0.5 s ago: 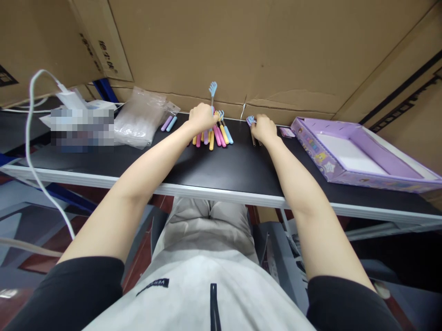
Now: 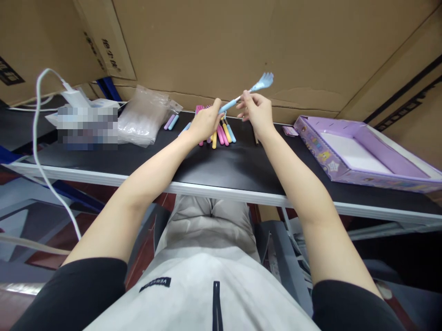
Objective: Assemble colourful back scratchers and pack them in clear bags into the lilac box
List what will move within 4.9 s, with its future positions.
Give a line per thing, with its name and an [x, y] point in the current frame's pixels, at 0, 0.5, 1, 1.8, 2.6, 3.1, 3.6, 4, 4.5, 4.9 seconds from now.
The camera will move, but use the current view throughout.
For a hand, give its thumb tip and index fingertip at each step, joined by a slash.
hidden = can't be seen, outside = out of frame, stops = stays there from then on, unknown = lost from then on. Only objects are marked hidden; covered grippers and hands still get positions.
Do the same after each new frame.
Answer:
blue scratcher claw on metal shaft: [257, 87] [266, 100] [255, 106] [256, 103] [258, 98] [264, 92] [316, 100] [270, 119] [261, 123] [258, 117]
blue scratcher handle: [227, 106] [231, 113] [225, 119] [226, 121] [228, 120] [234, 115] [226, 128] [215, 121] stops
left hand: [221, 115]/[223, 109] [222, 119]/[227, 113] [226, 121]/[227, 120] [228, 124]/[225, 125] [233, 121]/[227, 127] [239, 115]/[230, 125] [232, 127]/[223, 134] [221, 121]/[214, 128] [217, 125]/[213, 128] [218, 125]/[214, 131]
right hand: [240, 83]/[236, 100] [239, 91]/[243, 110] [226, 101]/[233, 115] [229, 101]/[236, 116] [229, 98]/[240, 112] [235, 93]/[247, 107] [303, 95]/[298, 103] [267, 117]/[266, 120] [256, 124]/[261, 122] [260, 124]/[257, 124]

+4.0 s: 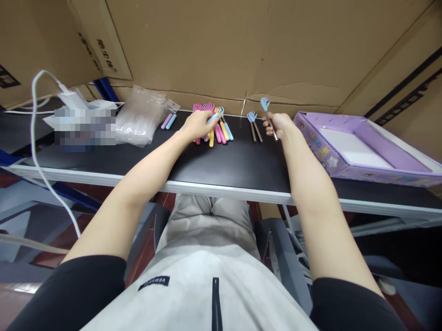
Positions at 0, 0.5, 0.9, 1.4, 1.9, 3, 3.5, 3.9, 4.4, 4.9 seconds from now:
blue scratcher claw on metal shaft: [268, 115] [259, 120] [257, 114] [254, 120] stops
left hand: [218, 118]/[211, 126] [215, 123]/[211, 126] [216, 123]/[212, 128] [217, 124]/[212, 130] [216, 124]/[211, 130] [183, 115]/[182, 101] [184, 128]/[175, 117] [185, 126]/[177, 116] [187, 122]/[187, 120] [192, 123]/[187, 125]
right hand: [266, 114]/[265, 117] [254, 121]/[259, 118] [258, 121]/[255, 120] [261, 125]/[258, 124] [257, 126]/[255, 127] [231, 133]/[224, 125] [231, 133]/[223, 127] [230, 134]/[223, 132] stops

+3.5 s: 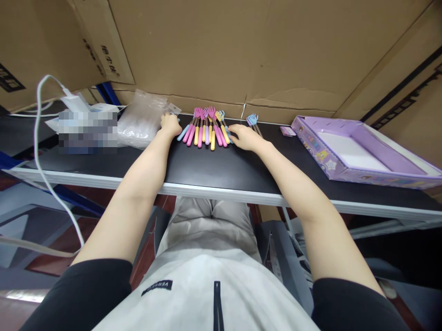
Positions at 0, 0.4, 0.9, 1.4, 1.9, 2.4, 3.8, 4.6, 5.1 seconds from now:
left hand: [184, 131]/[176, 121] [186, 129]/[178, 120] [188, 126]/[187, 124] [192, 126]/[188, 128] [193, 131]/[188, 125] [181, 121]/[177, 114] [116, 133]/[103, 117] [170, 114]/[173, 112] [195, 133]/[191, 135]

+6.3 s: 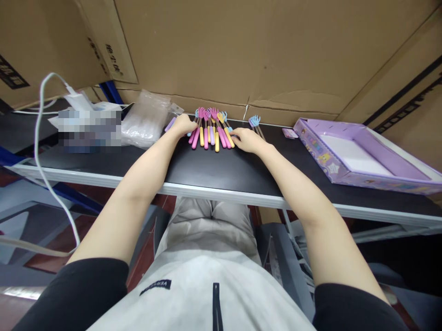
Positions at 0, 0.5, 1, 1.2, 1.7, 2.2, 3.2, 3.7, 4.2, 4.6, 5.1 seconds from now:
blue scratcher claw on metal shaft: [196, 116] [196, 105] [198, 106] [198, 104] [228, 111] [252, 110] [261, 97] [269, 93] [280, 96] [275, 103] [267, 116]
blue scratcher handle: [190, 131] [191, 119] [193, 120] [193, 118] [208, 123] [226, 126] [231, 119] [239, 111] [236, 116] [240, 118] [204, 105]
left hand: [195, 128]/[193, 129] [192, 128]/[191, 122] [194, 121]/[193, 123] [194, 121]/[194, 125] [210, 124]/[206, 129] [229, 126]/[225, 135] [236, 120]/[235, 120] [238, 114]/[240, 114] [233, 120]/[230, 122] [237, 122]/[234, 123] [208, 111]/[204, 104]
right hand: [232, 138]/[226, 136] [233, 138]/[227, 137] [233, 138]/[226, 137] [233, 137]/[225, 135] [232, 134]/[226, 121] [232, 127]/[228, 119] [234, 101]/[236, 115] [244, 90]/[241, 108] [267, 85]/[261, 102] [267, 90]/[260, 105] [267, 110]/[265, 118]

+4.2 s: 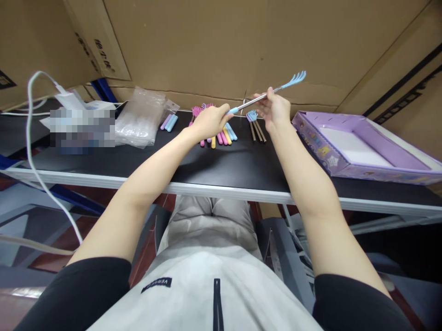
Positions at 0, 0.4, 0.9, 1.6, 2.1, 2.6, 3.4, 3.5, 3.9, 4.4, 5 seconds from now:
blue scratcher claw on metal shaft: [278, 89] [272, 96] [265, 111] [256, 116] [254, 119] [254, 118] stops
blue scratcher handle: [233, 111] [236, 113] [199, 101] [184, 110] [179, 113] [178, 116] [176, 123] stops
purple scratcher claw on metal shaft: [205, 112] [205, 112] [205, 112] [205, 112] [205, 112] [205, 112] [205, 110] [204, 110] [206, 87] [256, 92] [263, 91]
purple scratcher handle: [209, 133] [209, 133] [209, 133] [209, 133] [209, 133] [209, 133] [208, 133] [208, 133] [204, 110] [223, 114] [228, 117]
left hand: [230, 116]/[227, 118] [234, 117]/[231, 118] [204, 107]/[200, 99] [186, 119]/[184, 109] [178, 124]/[177, 115] [181, 128]/[178, 116] [212, 130]/[208, 130] [211, 128]/[207, 129] [205, 113]/[204, 116] [221, 119]/[225, 109] [227, 122]/[228, 120]
right hand: [264, 78]/[259, 96] [265, 83]/[257, 99] [265, 104]/[263, 113] [258, 123]/[259, 122] [257, 124]/[256, 123] [257, 123]/[255, 123] [252, 123]/[249, 124] [252, 123]/[249, 124] [251, 123]/[248, 123] [231, 103]/[234, 113] [224, 99]/[238, 114]

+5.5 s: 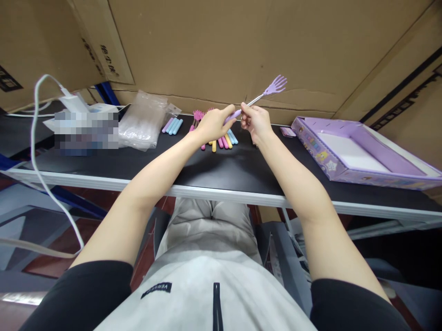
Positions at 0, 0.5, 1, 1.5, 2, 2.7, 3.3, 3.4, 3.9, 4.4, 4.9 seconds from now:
purple scratcher claw on metal shaft: [267, 91] [267, 94] [266, 96] [268, 98] [262, 109] [257, 121] [255, 123] [255, 124] [257, 127] stops
purple scratcher handle: [234, 115] [239, 113] [241, 112] [241, 114] [225, 116] hidden hidden hidden [180, 128] stops
left hand: [233, 120]/[234, 118] [233, 119]/[236, 115] [233, 120]/[237, 114] [233, 122]/[235, 118] [221, 118]/[220, 115] [187, 125]/[182, 121] [187, 125]/[182, 118] [188, 117]/[181, 111] [107, 122]/[98, 117] [124, 131]/[102, 127] unknown
right hand: [233, 96]/[245, 111] [235, 95]/[247, 109] [239, 97]/[248, 108] [248, 102]/[253, 108] unknown

